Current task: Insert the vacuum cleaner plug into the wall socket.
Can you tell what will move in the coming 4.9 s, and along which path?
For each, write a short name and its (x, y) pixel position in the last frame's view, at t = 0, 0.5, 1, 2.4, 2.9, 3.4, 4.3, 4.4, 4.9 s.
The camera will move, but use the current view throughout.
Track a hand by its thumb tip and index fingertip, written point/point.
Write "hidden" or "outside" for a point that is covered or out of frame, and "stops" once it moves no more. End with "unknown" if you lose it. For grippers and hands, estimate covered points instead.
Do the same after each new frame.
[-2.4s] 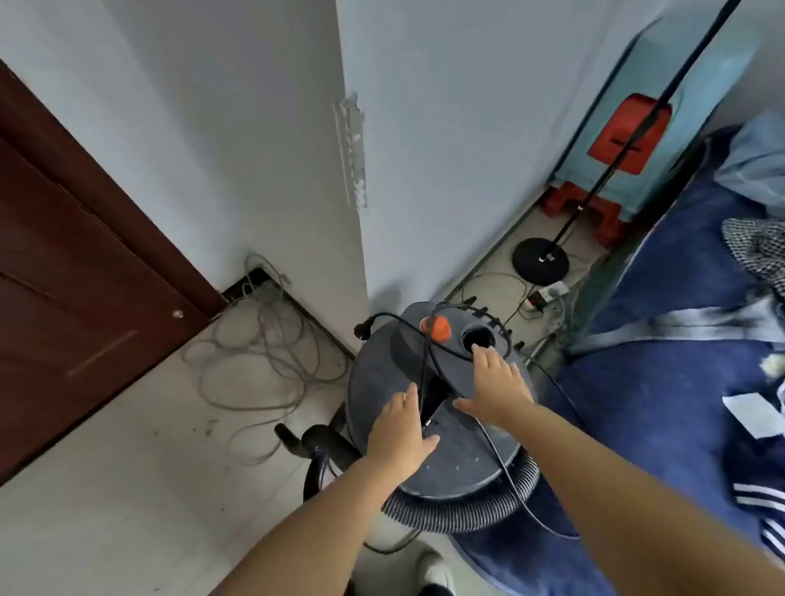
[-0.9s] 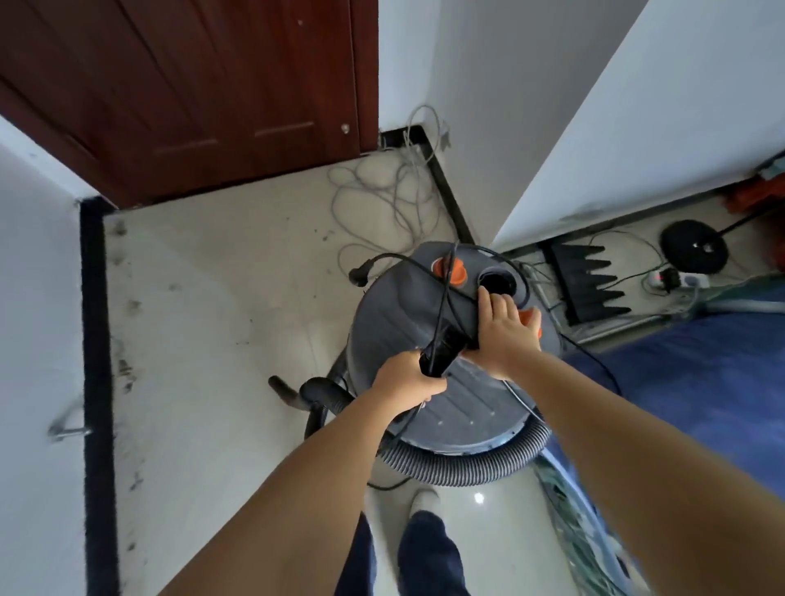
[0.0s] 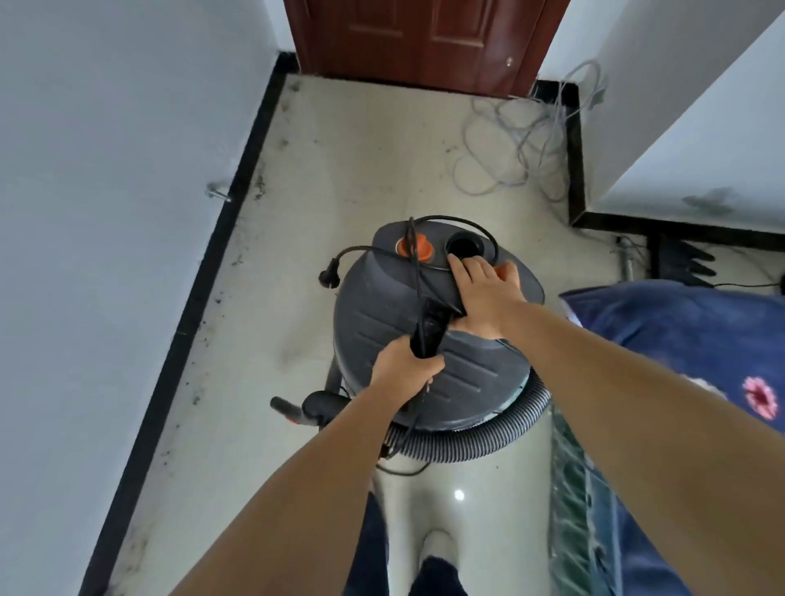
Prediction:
grey canister vacuum cleaner: (435, 334) (378, 518) outside outside stops
black power cord with plug: (330, 276) (227, 510) outside outside hidden hidden hidden hidden hidden
ribbed vacuum hose with black and orange nozzle: (429, 447) outside outside outside stops
left hand: (439, 360)/(430, 367) outside outside outside unknown
right hand: (438, 319)/(452, 248) (377, 532)/(374, 440) outside outside unknown

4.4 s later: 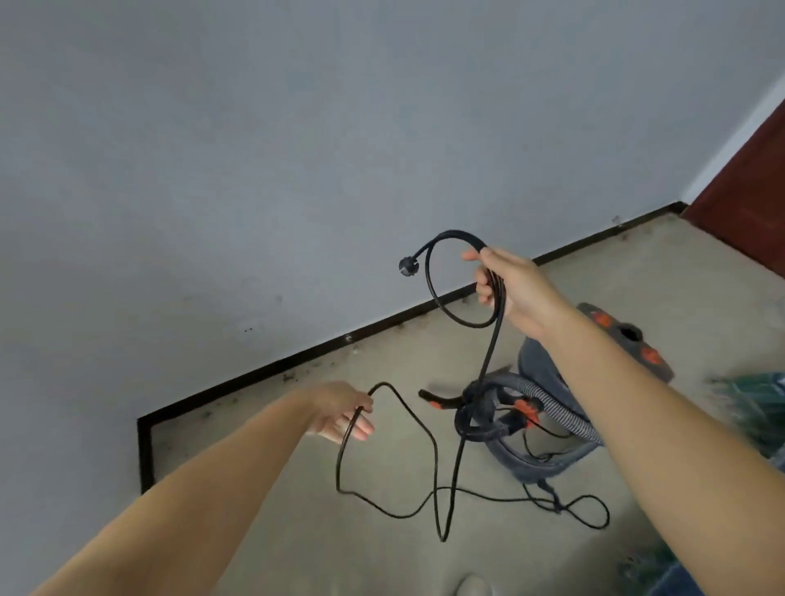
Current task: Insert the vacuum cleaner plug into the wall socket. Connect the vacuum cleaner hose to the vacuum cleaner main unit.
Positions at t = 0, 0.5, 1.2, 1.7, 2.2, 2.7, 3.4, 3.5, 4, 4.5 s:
black power cord with plug: (408, 265) (247, 325) (276, 258) (293, 325) (271, 339) (259, 340) (257, 333) (258, 333) (253, 334) (232, 313)
left hand: (372, 403)/(372, 419) (252, 309)/(279, 317) (248, 296)/(254, 293) (269, 383)/(278, 378) (276, 369)/(282, 377) (275, 397)/(278, 408) (268, 391)/(272, 397) (267, 389)/(271, 395) (262, 382)/(260, 386) (258, 354)/(263, 362)
right hand: (481, 252)/(461, 258) (317, 352)/(305, 363) (469, 322)/(470, 327) (266, 335)/(254, 353) (265, 336)/(257, 345) (255, 341)/(249, 348) (252, 334)/(245, 341) (252, 332)/(246, 340) (267, 336)/(275, 343) (317, 370)/(327, 370)

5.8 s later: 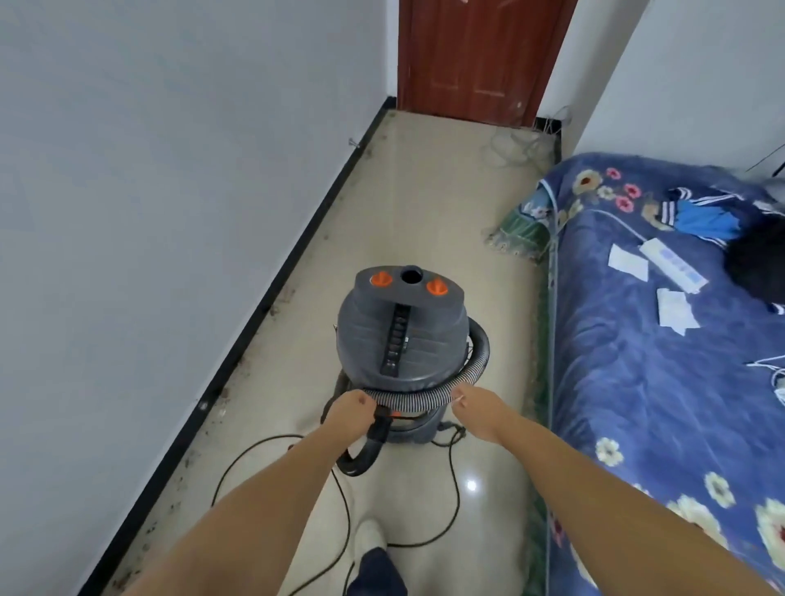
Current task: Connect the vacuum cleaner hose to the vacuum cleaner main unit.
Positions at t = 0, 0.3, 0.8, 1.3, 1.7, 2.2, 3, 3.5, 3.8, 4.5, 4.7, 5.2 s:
ribbed vacuum hose with black and orange nozzle: (411, 401) (406, 398) (414, 408) (410, 339) (342, 260) (275, 295) (363, 334) (442, 370) (481, 305) (349, 279) (348, 282) (327, 280)
left hand: (369, 401)/(374, 411) (360, 395)/(362, 401) (364, 379)/(362, 391) (346, 320)/(365, 329) (300, 255)/(322, 254) (240, 314)/(267, 313) (360, 349)/(351, 330) (404, 400)/(404, 375) (410, 311)/(413, 333) (337, 225)/(357, 228) (328, 233)/(357, 251) (344, 262)/(325, 262)
right hand: (459, 397)/(456, 399) (443, 390)/(442, 380) (450, 407)/(441, 386) (476, 341)/(473, 330) (435, 238)/(439, 224) (282, 246)/(304, 251) (363, 351)/(361, 338) (504, 301)/(488, 311) (455, 332)/(460, 324) (336, 351)/(343, 338) (341, 337)/(344, 322) (413, 308)/(415, 316)

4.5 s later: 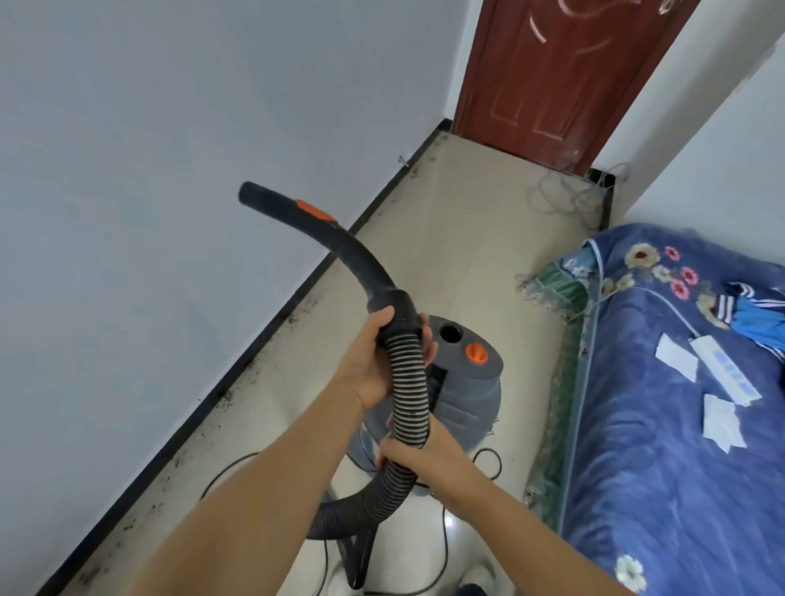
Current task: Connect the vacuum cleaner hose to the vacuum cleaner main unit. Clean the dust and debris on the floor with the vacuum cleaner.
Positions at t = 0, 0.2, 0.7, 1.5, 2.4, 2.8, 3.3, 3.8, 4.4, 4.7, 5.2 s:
ribbed vacuum hose with black and orange nozzle: (407, 369) (401, 364) (374, 345) (383, 388) (404, 385) (429, 386) (427, 379) (431, 377) (430, 377) (375, 404) outside
left hand: (408, 310)/(425, 312) (392, 309)/(416, 330) (396, 331)/(374, 323) (406, 381)/(387, 382) (426, 380)/(408, 379) (450, 383)/(426, 379) (452, 378)/(429, 374) (455, 378)/(432, 375) (463, 380)/(436, 370) (413, 445)/(364, 446) outside
right hand: (380, 451)/(388, 433) (383, 425)/(389, 407) (454, 384)/(455, 394) (419, 330)/(421, 326) (426, 329)/(412, 324) (470, 347)/(491, 357) (471, 350)/(485, 359) (476, 353)/(472, 349) (409, 341)/(399, 362) (327, 362)/(338, 367) unknown

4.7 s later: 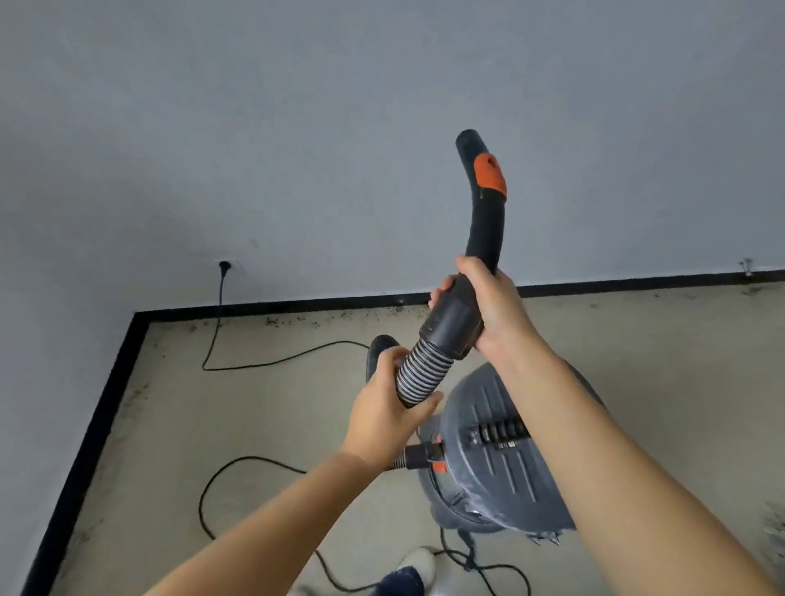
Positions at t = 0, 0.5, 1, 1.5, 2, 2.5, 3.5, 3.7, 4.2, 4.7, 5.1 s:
ribbed vacuum hose with black and orange nozzle: (448, 329) (79, 371) outside outside outside (147, 581) (155, 576) (156, 578) (156, 582) (147, 585) (133, 589)
left hand: (444, 390)/(415, 349) (149, 492)/(138, 498) outside (54, 537)/(53, 544) outside (167, 566)/(166, 568) (170, 561)/(172, 564) (169, 562)/(175, 563) (168, 564)/(173, 564) (160, 569)/(164, 569) (146, 571)/(149, 572)
right hand: (447, 265)/(450, 276) (4, 284)/(17, 284) outside outside outside outside (114, 595)/(116, 590) outside outside outside outside

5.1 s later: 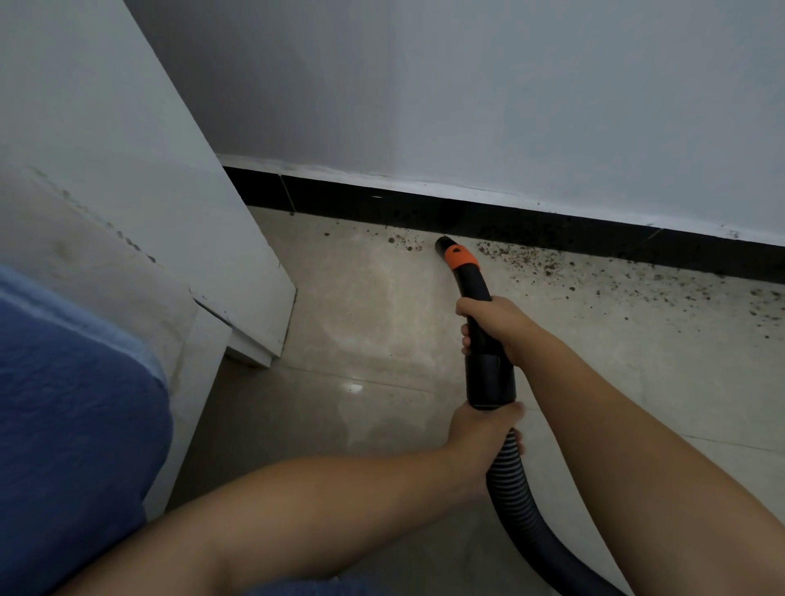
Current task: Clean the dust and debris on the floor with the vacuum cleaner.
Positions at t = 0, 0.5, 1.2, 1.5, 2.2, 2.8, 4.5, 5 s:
ribbed vacuum hose with black and orange nozzle: (489, 381) (486, 382) (470, 360) (460, 338) (417, 317) (407, 320) (494, 490) (491, 512)
left hand: (522, 410)/(513, 409) (519, 409)/(511, 407) (508, 384)/(502, 386) (499, 358)/(495, 361) (457, 323)/(453, 327) (443, 330)/(440, 331) (541, 531)/(531, 536) unknown
right hand: (454, 316)/(459, 312) (438, 319)/(443, 316) (418, 305)/(425, 302) (408, 287)/(415, 284) (360, 276)/(366, 272) (354, 276)/(361, 272) (442, 406)/(447, 401) (419, 441)/(423, 433)

